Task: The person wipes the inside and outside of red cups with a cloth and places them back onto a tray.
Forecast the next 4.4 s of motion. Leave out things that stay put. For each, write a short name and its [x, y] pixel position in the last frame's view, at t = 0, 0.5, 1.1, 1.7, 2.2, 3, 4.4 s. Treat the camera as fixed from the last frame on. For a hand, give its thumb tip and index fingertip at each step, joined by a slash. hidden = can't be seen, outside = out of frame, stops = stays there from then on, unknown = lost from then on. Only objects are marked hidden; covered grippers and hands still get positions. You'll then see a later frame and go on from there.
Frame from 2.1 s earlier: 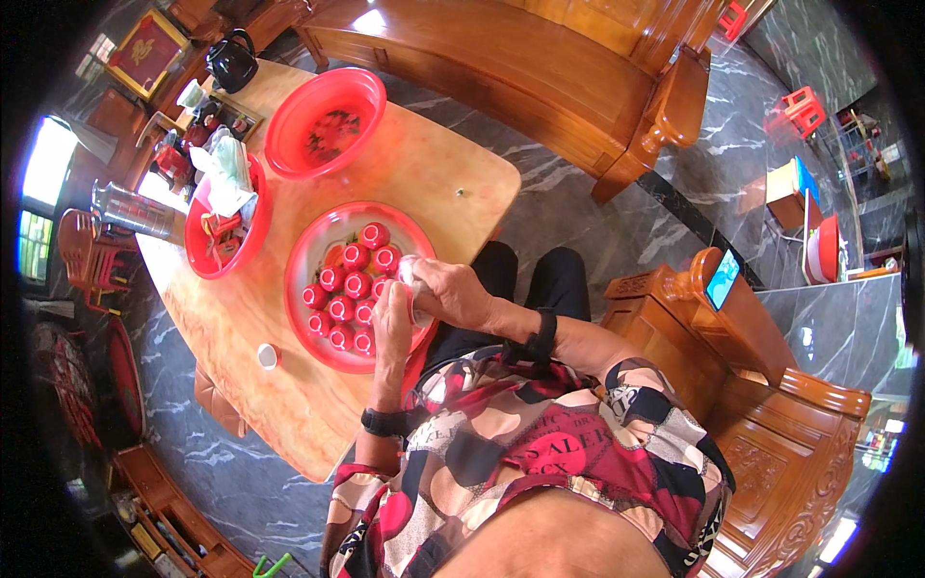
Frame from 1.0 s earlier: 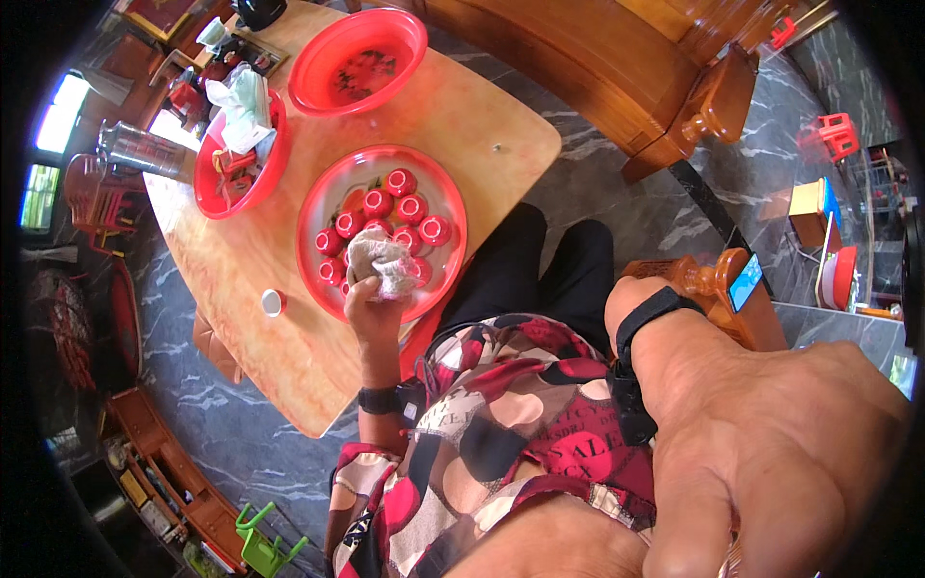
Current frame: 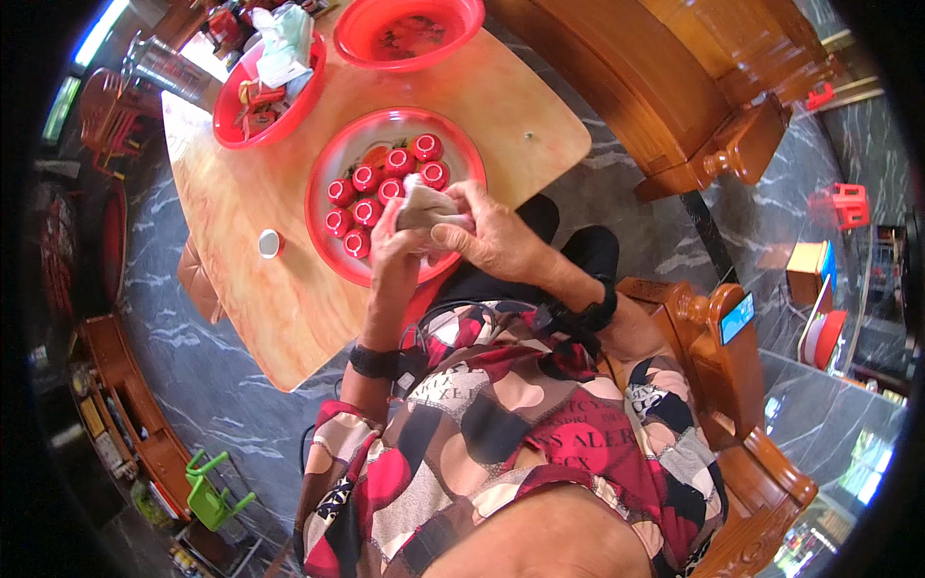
small red cup: hidden hidden [452, 220] [456, 241] [449, 231] stops
white cloth: [428, 211] [424, 223] [441, 220] [455, 218] [452, 208] [452, 206] [464, 211]
left hand: [420, 229]/[424, 195] [455, 239]/[458, 234] [480, 233]/[433, 206] [447, 224]/[447, 223] [455, 219]/[439, 219] [425, 210]/[437, 223] [434, 209]/[441, 221]
right hand: [436, 232]/[452, 197] [442, 245]/[439, 212] [444, 229]/[441, 236] [453, 218]/[459, 210] [451, 222]/[459, 220] [452, 219]/[464, 215] [464, 224]/[471, 208]

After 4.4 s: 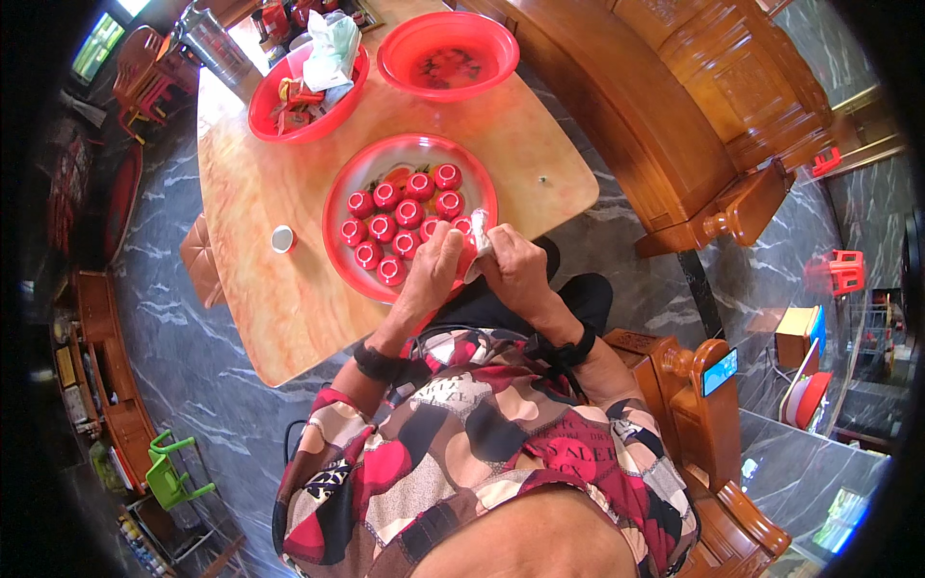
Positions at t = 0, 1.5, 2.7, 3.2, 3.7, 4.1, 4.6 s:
white cloth: [480, 238] [480, 236] [492, 244] [472, 241] [487, 283] [488, 246] [485, 235]
left hand: [453, 232]/[456, 245] [466, 242]/[463, 247] [473, 244]/[467, 239] [468, 241]/[472, 251] [487, 256]/[471, 236] [473, 248]/[468, 249] [474, 242]/[468, 242]
right hand: [478, 250]/[487, 237] [485, 251]/[490, 238] [483, 247]/[488, 254] [479, 256]/[484, 239] [480, 241]/[475, 264] [485, 256]/[498, 247] [477, 246]/[488, 247]

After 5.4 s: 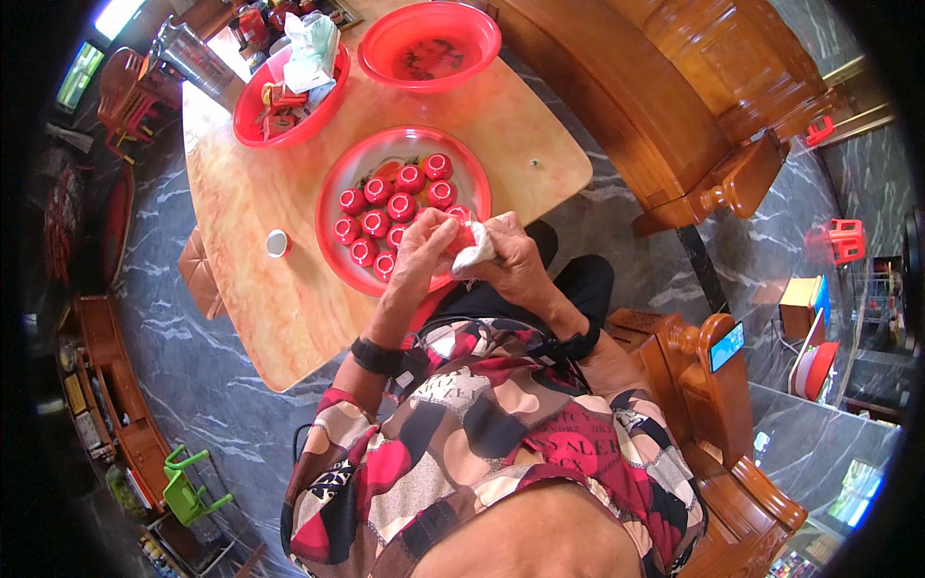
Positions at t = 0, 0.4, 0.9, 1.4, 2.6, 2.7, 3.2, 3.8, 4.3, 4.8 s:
small red cup: [460, 240] [459, 248] [459, 246] [460, 243] [474, 263] [475, 263] [490, 239] [482, 245] [474, 262] [487, 244]
white cloth: [474, 251] [469, 266] [477, 233] [470, 264] [483, 239] [482, 240] [500, 258] [495, 268] [484, 240] [495, 279]
left hand: [454, 224]/[456, 224] [451, 213]/[472, 249] [463, 228]/[475, 219] [446, 214]/[470, 230] [474, 237]/[480, 254] [473, 237]/[480, 256] [487, 251]/[478, 226] [479, 241]/[469, 239] [479, 243]/[474, 260] [491, 256]/[478, 233]
right hand: [461, 273]/[471, 243] [461, 278]/[471, 244] [490, 219]/[476, 213] [468, 276]/[474, 253] [488, 246]/[492, 225] [487, 246]/[491, 226] [485, 234]/[475, 235] [488, 232]/[474, 242] [482, 252]/[494, 234] [484, 234]/[474, 257]

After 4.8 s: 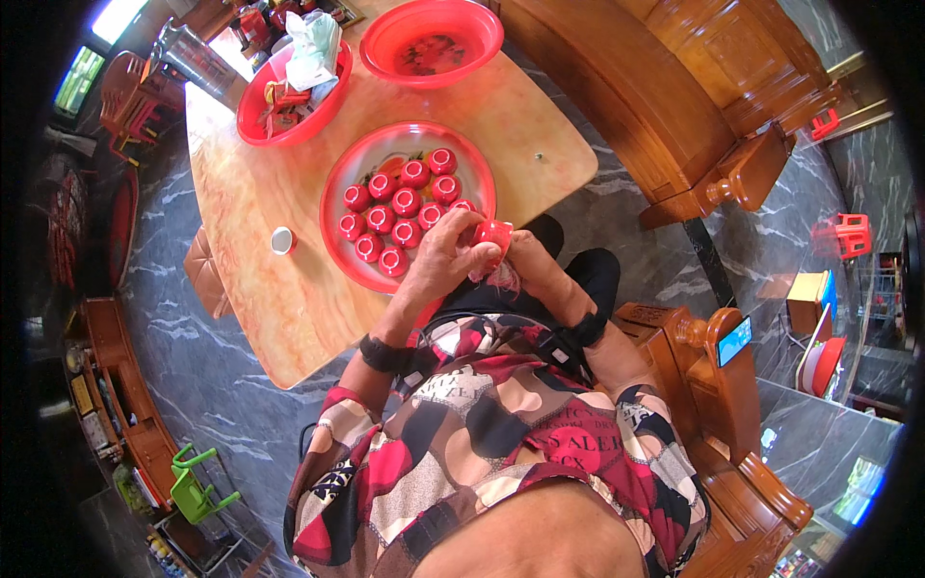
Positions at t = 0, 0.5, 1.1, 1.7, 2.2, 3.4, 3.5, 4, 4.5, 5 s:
small red cup: [491, 238] [488, 234] [484, 245] [499, 237] [481, 246] [489, 244] [493, 241] [482, 256] [496, 242] [490, 242]
white cloth: [500, 273] [502, 227] [493, 229] [509, 271] [495, 232] [502, 255] [506, 233] [486, 245] [505, 272] [505, 235]
left hand: [495, 250]/[482, 227] [479, 228]/[476, 232] [487, 243]/[485, 235] [497, 259]/[490, 217] [481, 234]/[483, 246] [489, 251]/[481, 237] [492, 250]/[485, 239] [489, 250]/[490, 243] [493, 260]/[492, 236] [491, 251]/[488, 236]
right hand: [488, 228]/[478, 251] [491, 229]/[489, 231] [490, 236]/[499, 223] [494, 227]/[480, 236] [493, 241]/[496, 214] [492, 239]/[481, 246] [492, 239]/[490, 242] [490, 256]/[484, 230] [489, 243]/[481, 240] [490, 241]/[503, 240]

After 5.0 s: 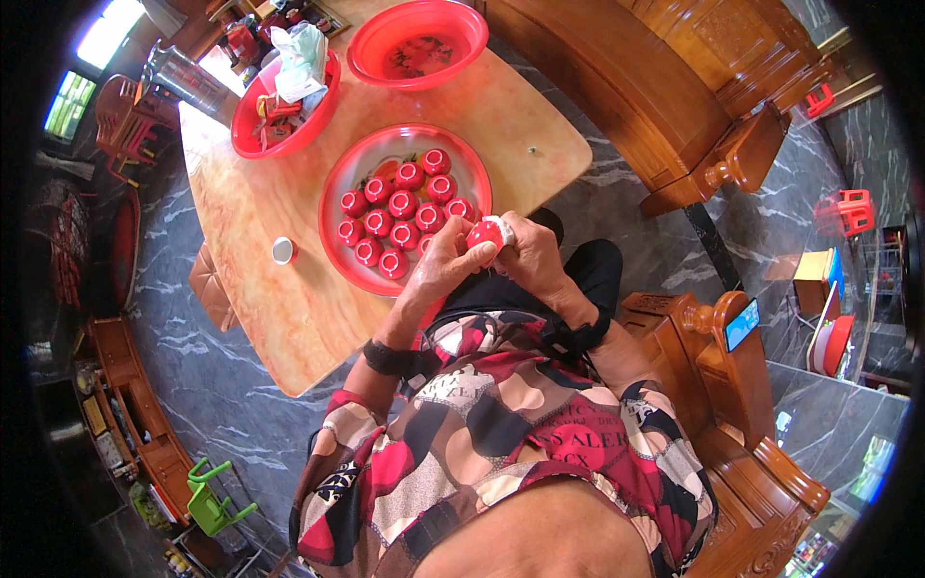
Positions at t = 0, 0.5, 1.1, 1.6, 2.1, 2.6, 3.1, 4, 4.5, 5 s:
white cloth: [500, 231] [475, 236] [502, 264] [499, 230] [488, 238] [504, 275] [506, 230] [499, 266] [500, 266] [491, 233]
right hand: [485, 238]/[499, 236] [486, 246]/[479, 219] [481, 240]/[478, 238] [493, 232]/[503, 220] [488, 242]/[492, 226] [489, 234]/[475, 241] [488, 236]/[495, 228] [483, 242]/[480, 235] [491, 235]/[483, 230] [487, 249]/[489, 220]

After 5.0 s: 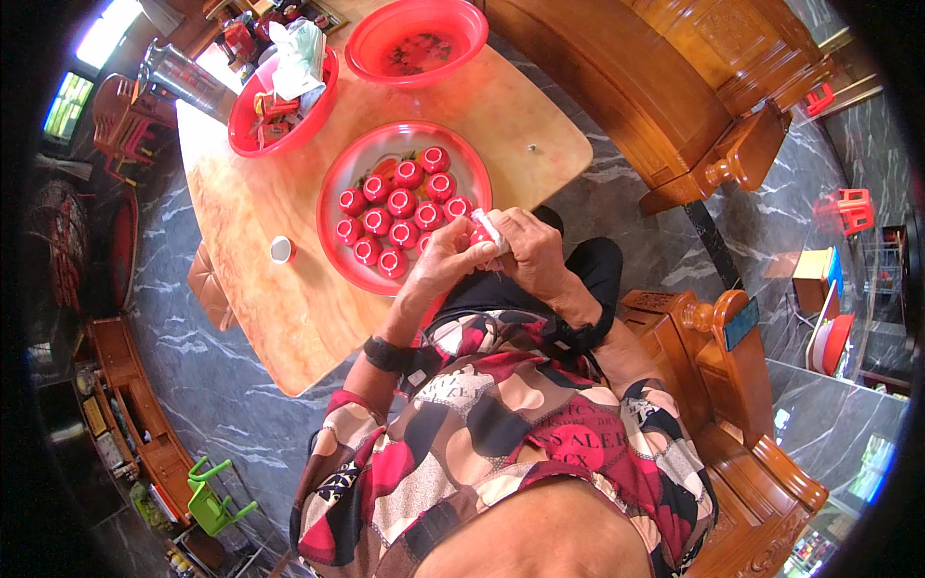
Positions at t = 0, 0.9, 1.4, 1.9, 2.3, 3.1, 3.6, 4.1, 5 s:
white cloth: [491, 233] [501, 274] [506, 231] [484, 240] [500, 249] [509, 236] [486, 234] [501, 264] [494, 232]
left hand: [491, 249]/[489, 234] [491, 263]/[488, 222] [489, 244]/[482, 234] [474, 226]/[484, 250] [482, 238]/[487, 235] [484, 237]/[483, 226] [475, 226]/[485, 230] [490, 249]/[492, 215] [478, 234]/[477, 232]
right hand: [487, 248]/[489, 219] [488, 233]/[472, 235] [488, 240]/[502, 234] [488, 246]/[490, 221] [483, 232]/[485, 236] [499, 224]/[488, 232] [485, 242]/[486, 216] [484, 239]/[482, 228] [486, 233]/[494, 218]

